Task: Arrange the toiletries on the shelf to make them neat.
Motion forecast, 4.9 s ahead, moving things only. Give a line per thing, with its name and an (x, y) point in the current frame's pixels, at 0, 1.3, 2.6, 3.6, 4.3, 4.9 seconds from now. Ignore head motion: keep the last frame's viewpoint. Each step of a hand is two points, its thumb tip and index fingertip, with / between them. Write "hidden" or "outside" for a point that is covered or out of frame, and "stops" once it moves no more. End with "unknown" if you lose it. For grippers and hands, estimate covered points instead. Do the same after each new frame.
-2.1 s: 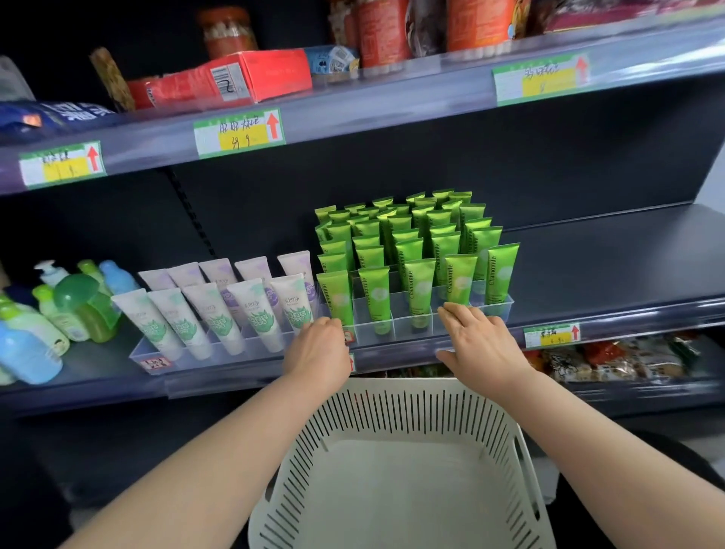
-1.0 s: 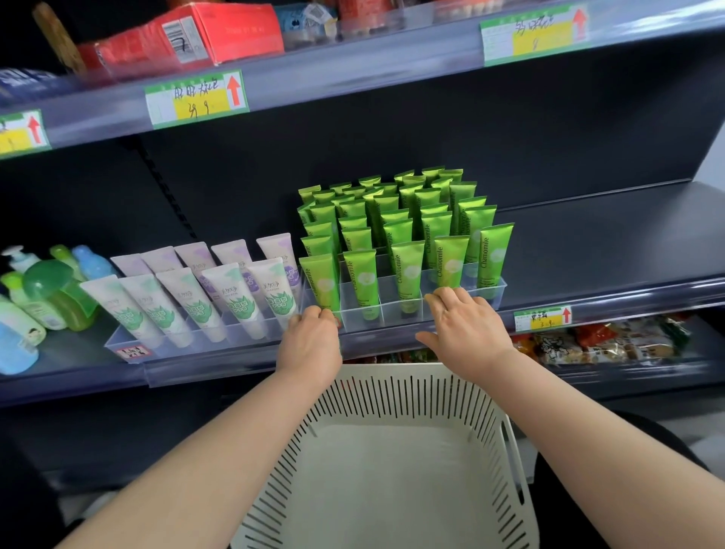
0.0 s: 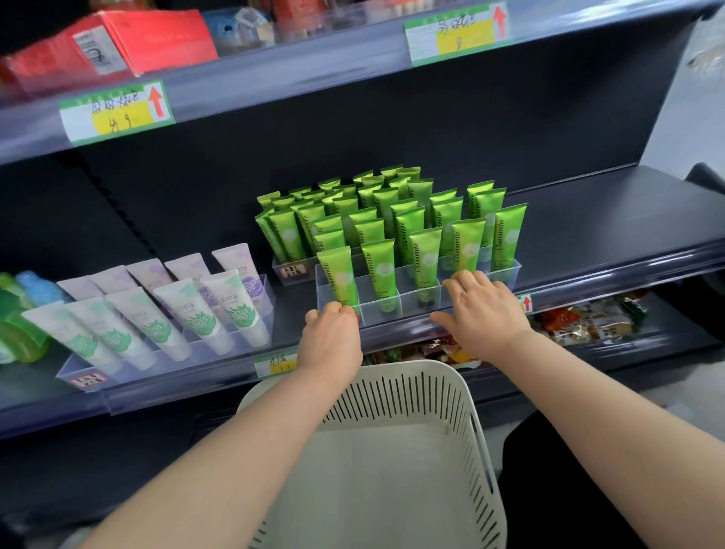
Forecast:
clear tray of green tubes: (419, 283) (496, 262) (541, 244) (560, 255) stops
clear tray of green tubes: (317, 243) (317, 243) (317, 243) (336, 227) (341, 234) (344, 252)
left hand: (336, 335)/(348, 314) (437, 308)/(446, 292) (475, 299)/(486, 279) (337, 279)/(325, 247) (334, 275)/(319, 255) (343, 288)/(316, 269)
right hand: (429, 311)/(445, 286) (516, 282)/(536, 262) (538, 289)/(565, 269) (376, 267)/(390, 235) (373, 258)/(390, 243) (371, 275)/(390, 258)

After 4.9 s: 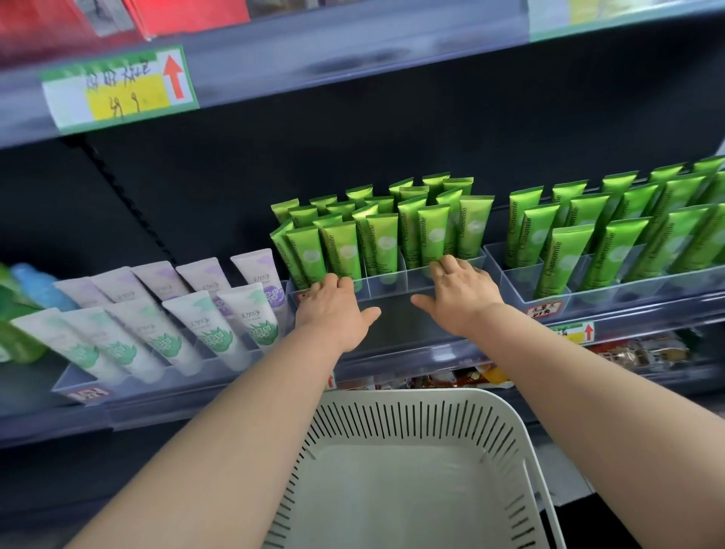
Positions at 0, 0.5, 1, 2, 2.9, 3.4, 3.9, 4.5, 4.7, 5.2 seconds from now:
clear tray of green tubes: (387, 267) (397, 295) (403, 314) (410, 319) stops
green tube: (473, 226) (473, 226) (473, 226) (504, 277) stops
left hand: (377, 303)/(345, 278) (388, 341)/(354, 298) (393, 369)/(359, 323) (467, 215)/(466, 198) (502, 221)/(497, 226) (465, 203)/(467, 194) (475, 198)/(477, 201) (453, 196)/(470, 189) (451, 197)/(463, 188) (450, 200)/(460, 190)
right hand: (411, 291)/(431, 270) (421, 322)/(442, 291) (428, 349)/(452, 314) (527, 268)/(519, 239) (534, 237)/(516, 235) (531, 192)/(514, 192) (540, 204)/(525, 204) (494, 204)/(482, 204) (506, 199)/(483, 207) (505, 201)/(481, 207)

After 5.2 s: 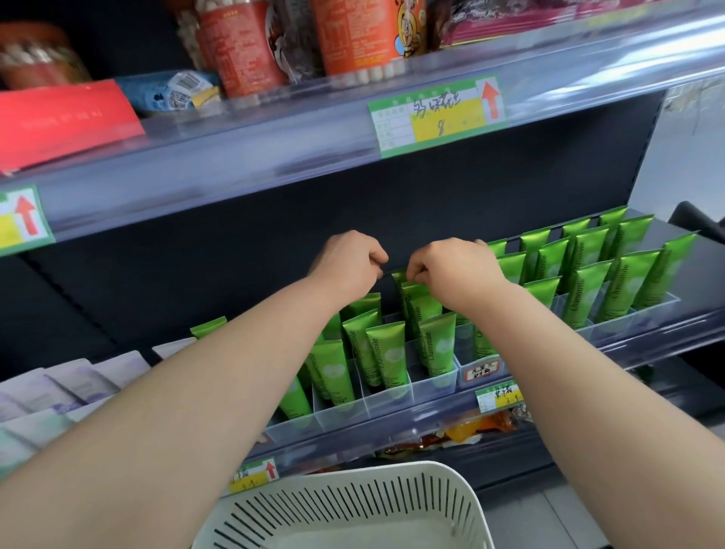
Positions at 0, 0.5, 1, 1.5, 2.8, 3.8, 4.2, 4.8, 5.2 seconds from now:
left hand: (378, 269)/(387, 258) (360, 303)/(362, 295) (363, 311)/(368, 307) (359, 292)/(364, 289) (336, 287)/(358, 272) (305, 297)/(316, 284) (300, 317)/(308, 305) (322, 319)/(324, 321) (324, 301)/(321, 305)
right hand: (428, 267)/(407, 274) (377, 326)/(373, 322) (388, 327)/(383, 323) (396, 322)/(394, 295) (386, 327)/(392, 290) (337, 340)/(330, 316) (353, 333)/(341, 333) (340, 351)/(347, 307) (345, 350)/(351, 305)

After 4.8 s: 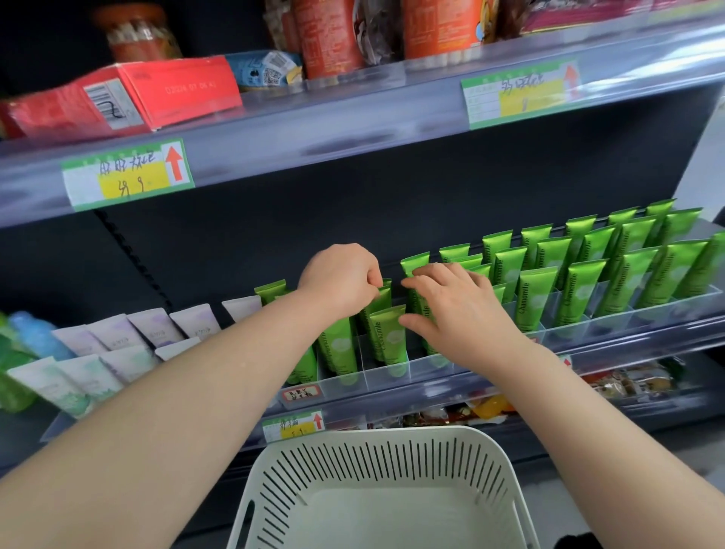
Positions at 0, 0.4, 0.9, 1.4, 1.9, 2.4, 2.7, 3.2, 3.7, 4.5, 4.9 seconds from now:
left hand: (377, 286)/(379, 287) (380, 269)/(377, 272) (375, 274)/(378, 277) (354, 266)/(359, 259) (374, 261)/(377, 257) (323, 273)/(330, 265) (301, 287)/(311, 281) (319, 299)/(322, 297) (335, 294)/(337, 293) (330, 262)/(340, 262) (316, 264)/(327, 259)
right hand: (397, 312)/(401, 275) (401, 312)/(405, 274) (399, 320)/(408, 275) (392, 320)/(401, 275) (397, 317)/(404, 279) (351, 313)/(347, 286) (339, 317)/(338, 318) (339, 321)/(338, 303) (356, 318)/(353, 291) (357, 316)/(360, 284) (346, 316)/(348, 285)

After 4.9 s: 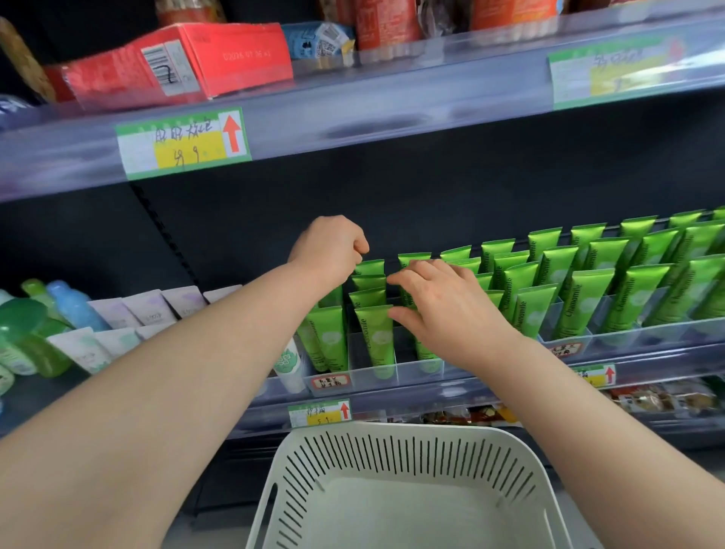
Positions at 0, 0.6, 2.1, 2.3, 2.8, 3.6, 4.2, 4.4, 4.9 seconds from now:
white tube with green print: hidden (242, 370) (242, 370) (242, 370) (242, 370) (242, 370) (242, 370) (242, 370) (221, 362)
left hand: (354, 251)/(365, 247) (289, 285)/(298, 279) (295, 266)/(320, 264) (309, 259)/(325, 258) (320, 255)/(332, 256) (324, 277)/(330, 277) (291, 277)/(298, 273) (244, 282)/(255, 278) (218, 315)/(230, 319)
right hand: (386, 306)/(389, 275) (335, 311)/(326, 308) (362, 319)/(364, 280) (364, 316)/(366, 277) (361, 320)/(363, 283) (347, 319)/(348, 282) (323, 323)/(325, 283) (292, 325)/(288, 291) (280, 316)/(276, 317)

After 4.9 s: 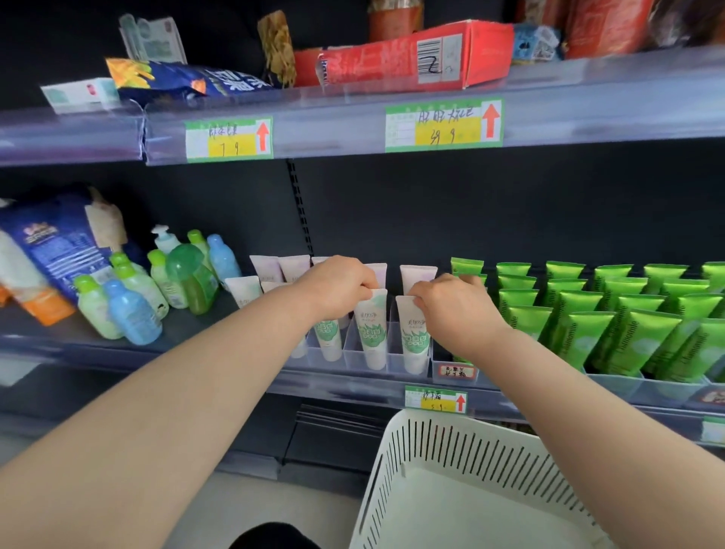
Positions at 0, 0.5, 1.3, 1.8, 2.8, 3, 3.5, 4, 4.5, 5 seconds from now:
white tube with green print: (245, 291) (245, 291) (245, 291) (245, 291) (249, 314) (241, 317) (236, 319) (231, 306) (227, 292) (227, 292)
white tube with green print: (294, 340) (294, 340) (285, 319) (282, 324) (282, 326) (282, 326) (282, 326) (282, 326) hidden hidden
white tube with green print: (328, 334) (328, 334) (323, 319) (324, 327) (324, 335) stops
white tube with green print: (415, 334) (411, 333) (404, 316) stops
left hand: (367, 287)/(373, 292) (362, 284)/(369, 292) (281, 294)/(292, 278) (273, 290)/(282, 289) (223, 294)/(228, 296) (215, 298)/(220, 297) (235, 276)/(248, 264) (343, 251)/(348, 239) (369, 264)/(376, 259) (372, 268)/(376, 256)
right hand: (427, 299)/(418, 299) (436, 300)/(416, 290) (325, 288)/(327, 279) (333, 287)/(328, 284) (291, 289)/(297, 285) (288, 291)/(293, 284) (304, 283)/(304, 278) (406, 250)/(386, 243) (429, 260)/(408, 257) (419, 260)/(402, 252)

